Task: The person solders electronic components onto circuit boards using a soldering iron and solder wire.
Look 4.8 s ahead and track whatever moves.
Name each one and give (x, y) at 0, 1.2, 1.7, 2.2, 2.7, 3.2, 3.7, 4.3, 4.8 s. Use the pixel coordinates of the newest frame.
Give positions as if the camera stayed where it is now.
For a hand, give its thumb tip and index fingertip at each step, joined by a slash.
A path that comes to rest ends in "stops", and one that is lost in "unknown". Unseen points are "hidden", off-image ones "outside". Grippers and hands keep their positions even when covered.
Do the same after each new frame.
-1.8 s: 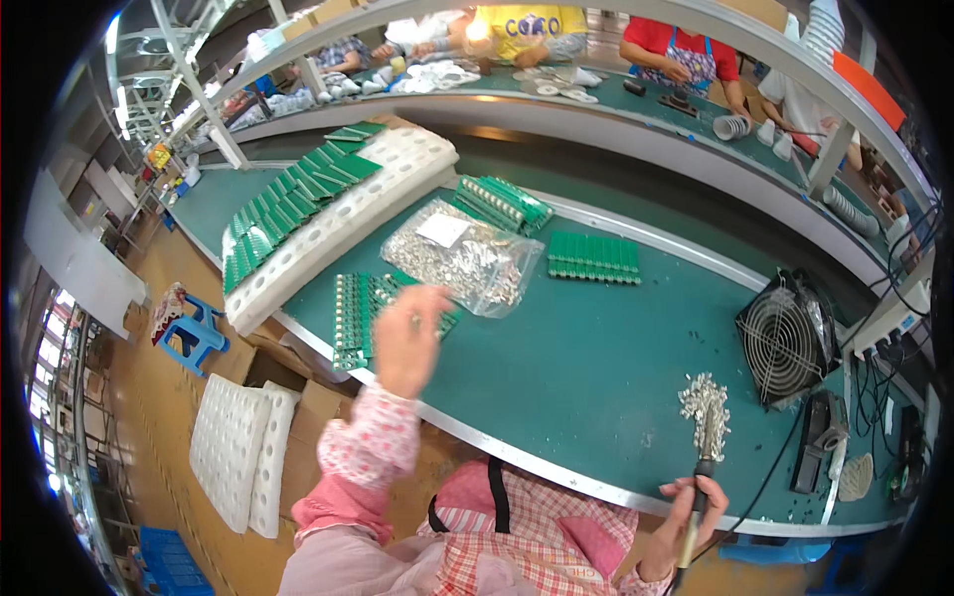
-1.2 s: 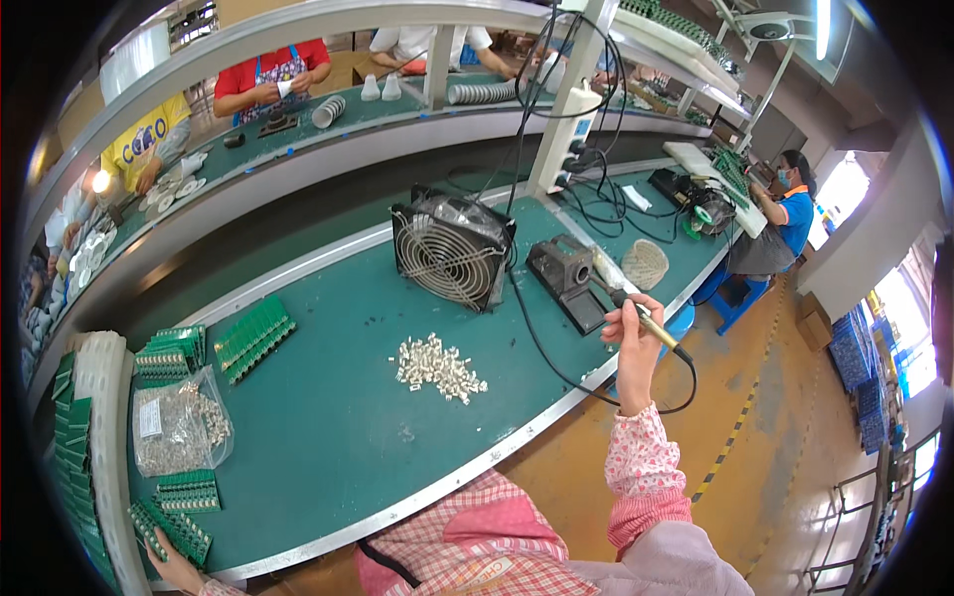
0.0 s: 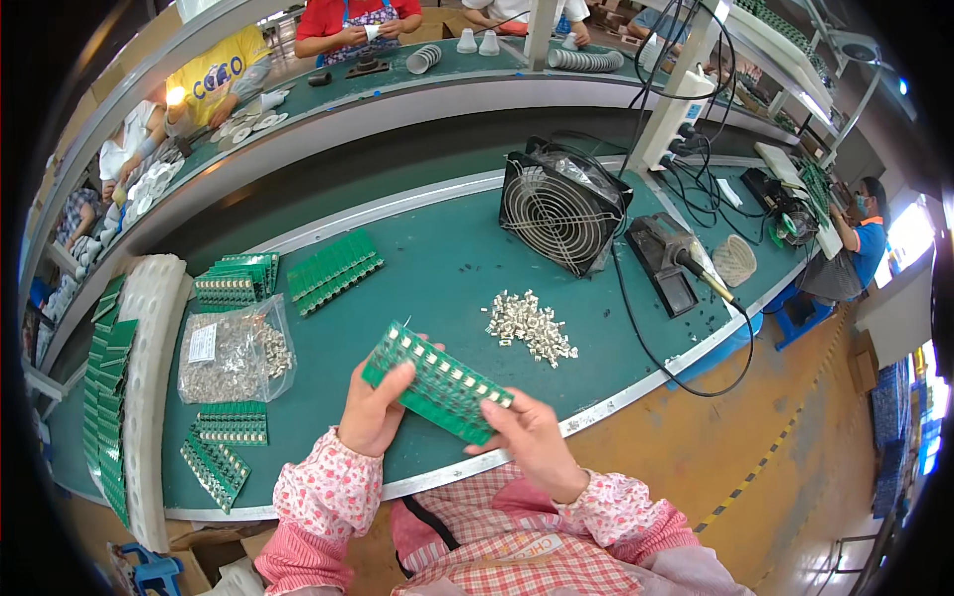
green circuit board panel: (437, 386) (413, 387) (404, 384) (398, 380) (409, 392) (409, 394) (410, 388) (418, 383) (412, 374)
left hand: (406, 363)/(417, 341) (429, 349)/(431, 341) (425, 336)/(426, 326) (411, 341)/(410, 335) (427, 357)/(418, 347) (433, 366)/(420, 351) (431, 370)/(421, 353) (445, 352)/(442, 335) (444, 340)/(440, 322)
right hand: (488, 403)/(471, 397) (485, 364)/(479, 357) (478, 362)/(477, 358) (464, 348)/(471, 345) (440, 335)/(442, 339) (442, 339)/(448, 340) (478, 320)/(481, 311) (510, 329)/(508, 317) (497, 340)/(491, 333)

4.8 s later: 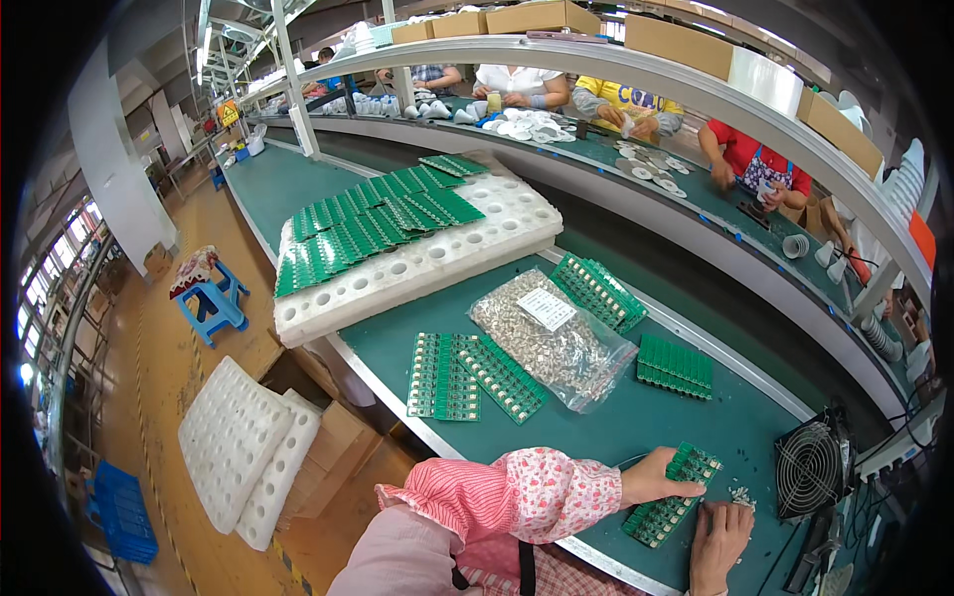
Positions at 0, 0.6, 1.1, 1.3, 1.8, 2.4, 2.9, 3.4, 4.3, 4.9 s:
green circuit board panel: (672, 495) (672, 502) (658, 504) (656, 507) (653, 512) (659, 491) (663, 491) (663, 498) (657, 505) (676, 478)
left hand: (704, 492)/(706, 476) (701, 494)/(696, 474) (683, 503)/(683, 491) (682, 507)/(684, 490) (679, 512)/(684, 492) (681, 489)/(684, 467) (686, 488)/(686, 469) (685, 499)/(689, 480) (683, 509)/(694, 483) (688, 486)/(694, 467)
right hand: (709, 516)/(714, 510) (702, 515)/(706, 510) (701, 498)/(716, 487) (699, 497)/(714, 486) (693, 500)/(706, 489) (699, 515)/(709, 503) (695, 507)/(700, 502) (700, 497)/(694, 496) (694, 502)/(695, 506) (718, 517)/(727, 508)

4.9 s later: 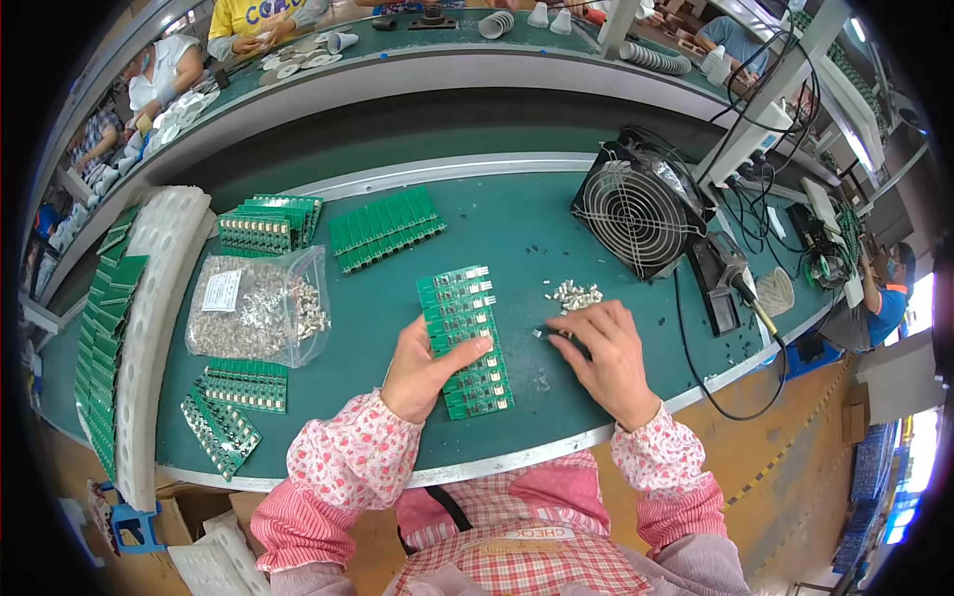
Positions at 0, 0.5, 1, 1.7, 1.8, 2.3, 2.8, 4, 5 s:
green circuit board panel: (465, 343) (480, 359) (467, 350) (465, 359) (468, 362) (463, 346) (473, 345) (458, 344) (459, 352)
left hand: (484, 343)/(479, 316) (505, 363)/(497, 331) (490, 353)/(477, 323) (493, 365)/(479, 331) (498, 371)/(486, 332) (490, 356)/(477, 329) (497, 353)/(487, 326) (487, 354)/(478, 334) (492, 363)/(485, 339)
right hand: (560, 339)/(562, 325) (553, 353)/(559, 346) (526, 341)/(526, 336) (502, 334)/(502, 337) (503, 337)/(507, 339) (561, 303)/(565, 289) (545, 313)/(539, 308) (539, 343)/(529, 345) (499, 336)/(496, 340)

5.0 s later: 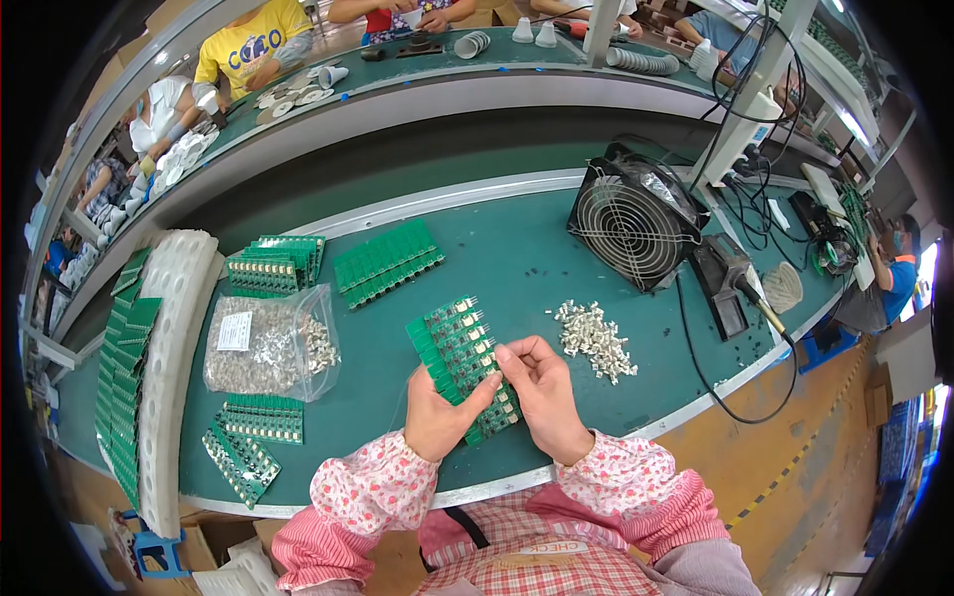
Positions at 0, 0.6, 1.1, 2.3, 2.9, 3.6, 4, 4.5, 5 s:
green circuit board panel: (464, 370) (451, 348) (470, 347) (458, 351) (457, 351) (452, 347) (456, 344) (469, 346) (463, 342)
left hand: (496, 378)/(487, 356) (480, 364)/(470, 341) (497, 367)/(483, 336) (487, 373)/(472, 345) (490, 376)/(476, 347) (485, 372)/(467, 342) (486, 365)/(469, 336) (500, 366)/(484, 333) (498, 365)/(485, 334)
right hand: (501, 352)/(499, 356) (525, 329)/(533, 307) (542, 341)/(552, 338) (506, 351)/(499, 352) (506, 348)/(499, 354) (530, 337)/(533, 328) (565, 344)/(569, 325) (568, 355)/(569, 349) (538, 370)/(539, 362)

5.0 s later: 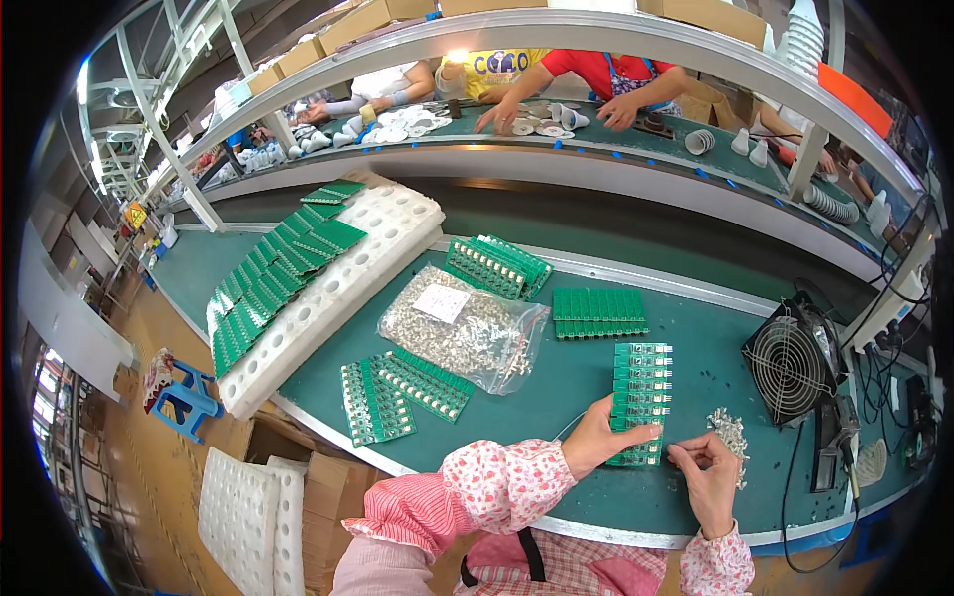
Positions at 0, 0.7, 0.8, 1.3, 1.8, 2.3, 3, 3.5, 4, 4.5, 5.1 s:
right hand: (677, 452)/(681, 446) (665, 434)/(656, 436) (664, 436)/(655, 438) (664, 436)/(660, 436) (686, 432)/(697, 420) (687, 433)/(693, 427) (681, 450)/(686, 444) (672, 456)/(678, 449) (680, 433)/(677, 431) (666, 438)/(659, 440) (661, 441)/(661, 441)

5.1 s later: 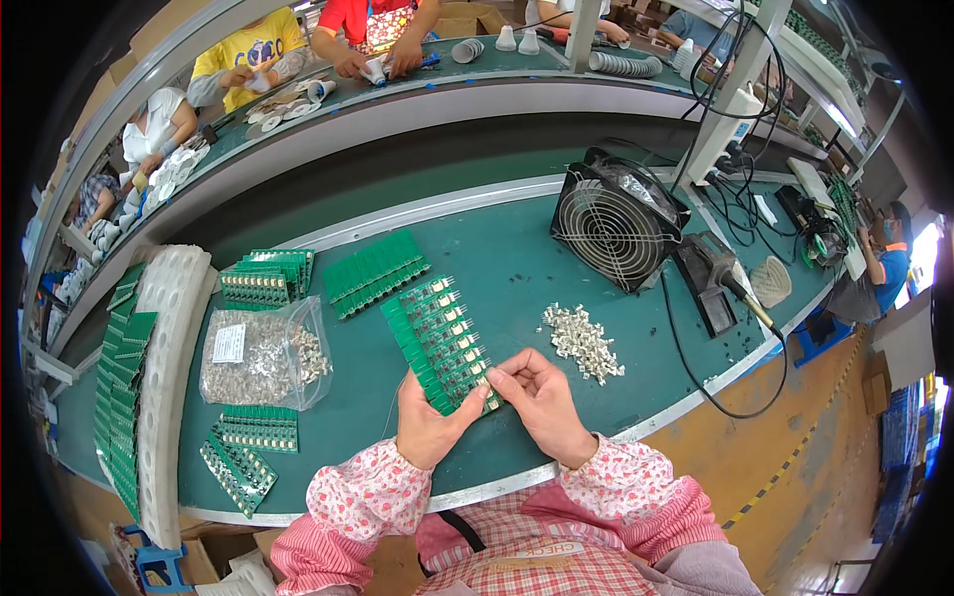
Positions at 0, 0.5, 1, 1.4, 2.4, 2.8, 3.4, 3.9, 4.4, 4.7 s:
green circuit board panel: (440, 347) (434, 340) (438, 341) (439, 341) (434, 338) (432, 338) (429, 338) (413, 340) (444, 331) (424, 337)
right hand: (493, 376)/(496, 375) (549, 337)/(548, 318) (522, 371)/(524, 366) (511, 373)/(508, 370) (499, 367)/(503, 361) (541, 322)/(547, 313) (545, 347)/(542, 339) (524, 367)/(529, 360) (525, 368)/(521, 366) (498, 380)/(493, 383)

